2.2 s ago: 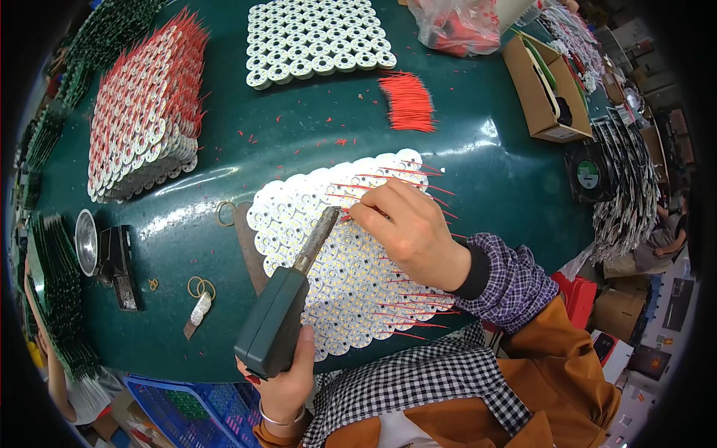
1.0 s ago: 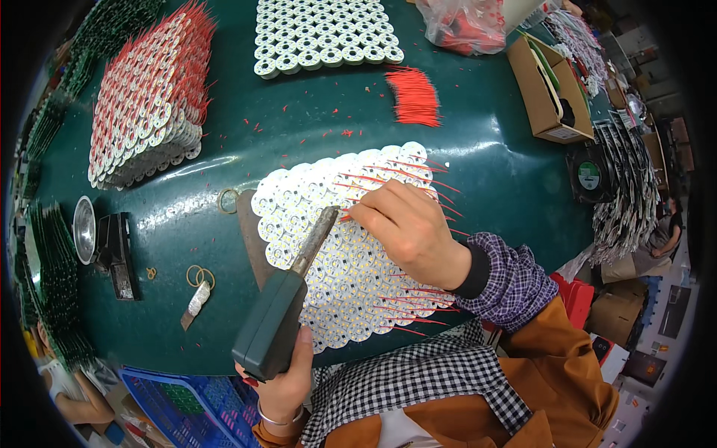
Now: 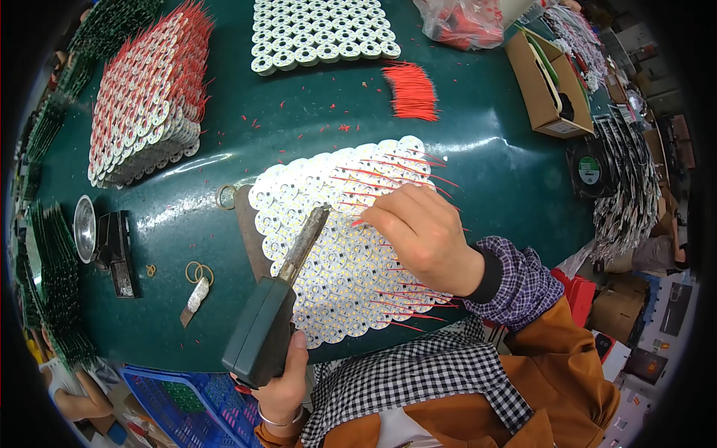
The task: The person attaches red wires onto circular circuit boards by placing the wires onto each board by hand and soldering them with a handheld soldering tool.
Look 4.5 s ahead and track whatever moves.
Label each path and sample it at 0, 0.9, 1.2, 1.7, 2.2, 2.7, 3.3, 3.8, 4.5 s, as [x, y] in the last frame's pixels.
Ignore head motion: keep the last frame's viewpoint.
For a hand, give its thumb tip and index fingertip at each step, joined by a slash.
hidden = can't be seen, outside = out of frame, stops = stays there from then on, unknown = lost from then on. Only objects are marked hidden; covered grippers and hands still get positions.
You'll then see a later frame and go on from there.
dark green soldering gun: [267, 316] [265, 327] [266, 326] [281, 324] [268, 336] [283, 336] [284, 336] [283, 340] [281, 341]
small bunch of red wires: [358, 223] [356, 225] [354, 234] [351, 231] [350, 231] [366, 246] stops
left hand: [286, 337]/[267, 316] [294, 345]/[278, 328] [292, 346]/[267, 322] [297, 346]/[281, 327] [294, 350]/[279, 337] [303, 357]/[288, 338] [304, 357]/[293, 344] [304, 358]/[286, 339] [307, 359]/[296, 346]
right hand: [380, 231]/[374, 216] [377, 234]/[374, 223] [376, 244]/[369, 230] [370, 241]/[363, 231] [374, 243]/[370, 232] [389, 252]/[380, 245] stops

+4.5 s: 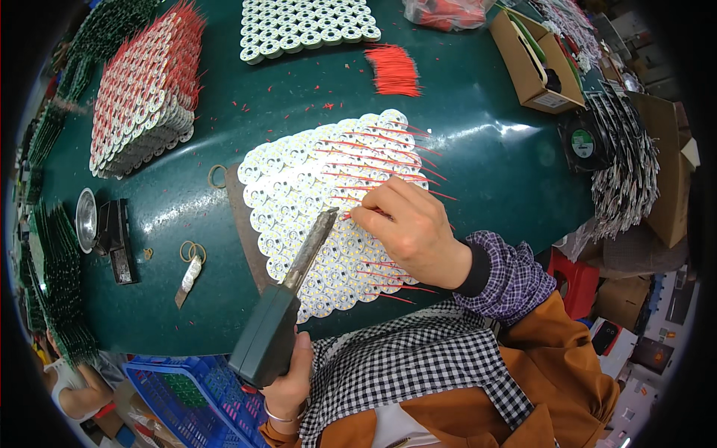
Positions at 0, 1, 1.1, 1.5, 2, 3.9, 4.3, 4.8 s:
dark green soldering gun: [272, 319] [279, 321] [271, 328] [273, 336] [289, 327] [285, 334] [250, 350] [163, 321]
small bunch of red wires: [347, 215] [344, 224] [344, 224] [358, 237] [359, 235] [354, 244] hidden hidden
left hand: [299, 338]/[287, 324] [300, 341]/[288, 330] [300, 345]/[286, 333] [295, 352]/[273, 330] [304, 347]/[291, 330] [305, 353]/[294, 342] [277, 362]/[242, 341] [219, 343]/[180, 315]
right hand: [373, 228]/[363, 215] [368, 234]/[360, 225] [366, 236]/[362, 228] [383, 244]/[371, 236] [378, 242]/[374, 238] [377, 256]/[373, 252] [383, 245]/[374, 243] [400, 102]/[402, 99]

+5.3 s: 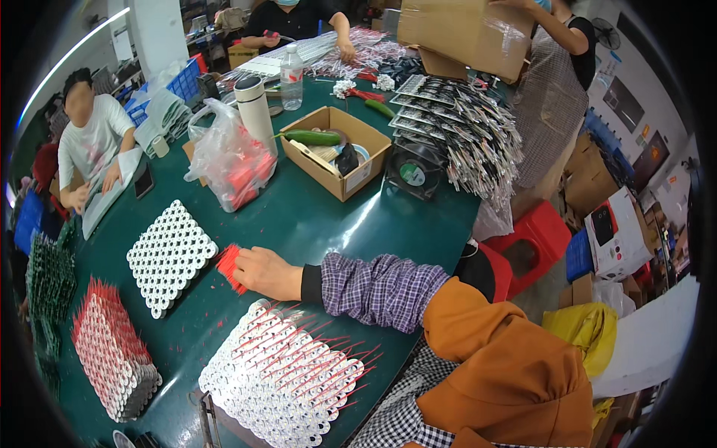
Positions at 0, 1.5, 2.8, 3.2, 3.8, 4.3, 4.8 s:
dark green soldering gun: [210, 431] outside [221, 443] [198, 432] [191, 411] [199, 426] [211, 436]
small bunch of red wires: [235, 272] [233, 367] [238, 362] [261, 328] [296, 279] hidden hidden
left hand: outside outside [248, 447]/[225, 442] [234, 444]/[221, 441] outside outside outside
right hand: [247, 280]/[244, 277] [252, 362]/[239, 360] [255, 359]/[242, 355] [249, 367]/[250, 364] [315, 279]/[306, 277] [308, 277]/[306, 273] [314, 282]/[313, 280]

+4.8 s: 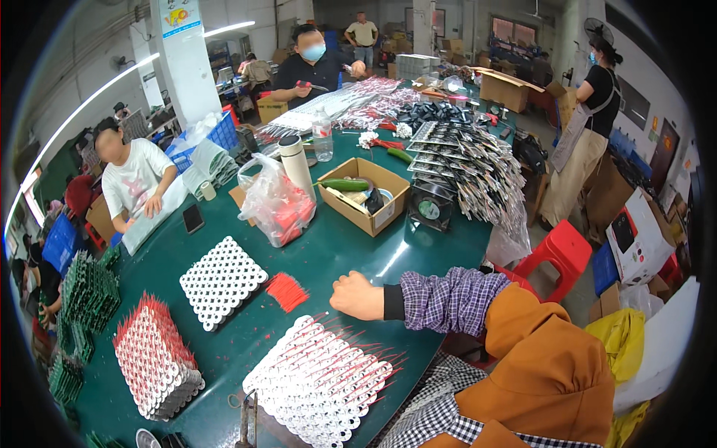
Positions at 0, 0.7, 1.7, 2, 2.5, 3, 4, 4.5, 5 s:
dark green soldering gun: [247, 431] [242, 440] outside outside [263, 447] [277, 441] outside [288, 446] outside
small bunch of red wires: hidden hidden hidden [264, 366] [275, 373] [277, 374] [282, 376] [290, 378] [289, 377]
left hand: outside outside outside outside outside/[261, 445] [298, 446]/[282, 442] outside/[266, 447] outside/[289, 446] outside
right hand: [350, 304]/[349, 302] [352, 313]/[350, 309] [300, 330]/[300, 330] [279, 362]/[271, 363] [288, 370]/[279, 368] [292, 372]/[285, 370] [299, 374]/[289, 371] [304, 376]/[293, 372] [305, 376]/[296, 373]

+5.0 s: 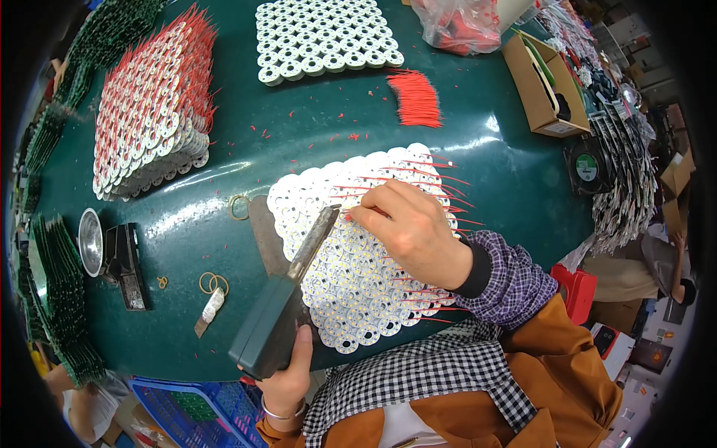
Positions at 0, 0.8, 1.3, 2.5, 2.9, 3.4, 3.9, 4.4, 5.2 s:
dark green soldering gun: [274, 311] [280, 315] [264, 329] [294, 327] [278, 340] [285, 339] [292, 335] [277, 350] [300, 345]
small bunch of red wires: [348, 216] [345, 225] [344, 225] [358, 236] [359, 237] [353, 246] [353, 247] [353, 248] [367, 259]
left hand: [300, 331]/[281, 316] [299, 336]/[282, 318] [298, 343]/[273, 325] [312, 345]/[299, 333] [307, 353]/[288, 338] [305, 354]/[281, 333] [310, 353]/[295, 338] [306, 361]/[284, 344] [317, 362]/[301, 344]
right hand: [372, 228]/[365, 217] [367, 235]/[360, 225] [368, 233]/[359, 223] [380, 246]/[371, 234] [381, 247]/[371, 235] [381, 258]/[368, 246] [377, 257]/[366, 247] [376, 257]/[365, 246] [391, 267]/[381, 257]

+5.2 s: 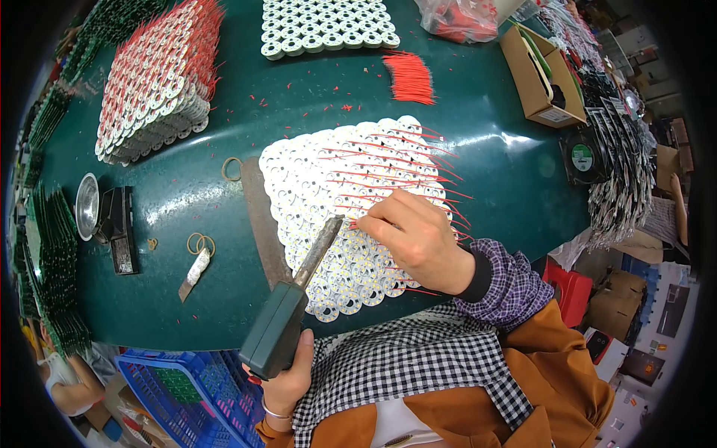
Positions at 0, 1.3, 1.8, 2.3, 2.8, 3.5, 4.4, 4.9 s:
dark green soldering gun: [282, 316] [288, 312] [272, 325] [282, 328] [287, 323] [273, 340] [295, 332] [284, 341]
small bunch of red wires: [354, 225] [356, 224] [356, 225] [351, 233] [348, 232] [347, 234] [358, 245] [357, 244]
left hand: [299, 336]/[283, 314] [302, 332]/[292, 322] [295, 341]/[275, 321] [303, 347]/[285, 325] [304, 343]/[289, 325] [299, 353]/[281, 336] [314, 351]/[303, 337] [305, 356]/[290, 340]
right hand: [378, 235]/[368, 223] [377, 233]/[371, 225] [376, 232]/[369, 224] [374, 243]/[365, 232] [371, 243]/[363, 231] [370, 243]/[358, 232] [381, 257]/[374, 246] [381, 254]/[372, 244]

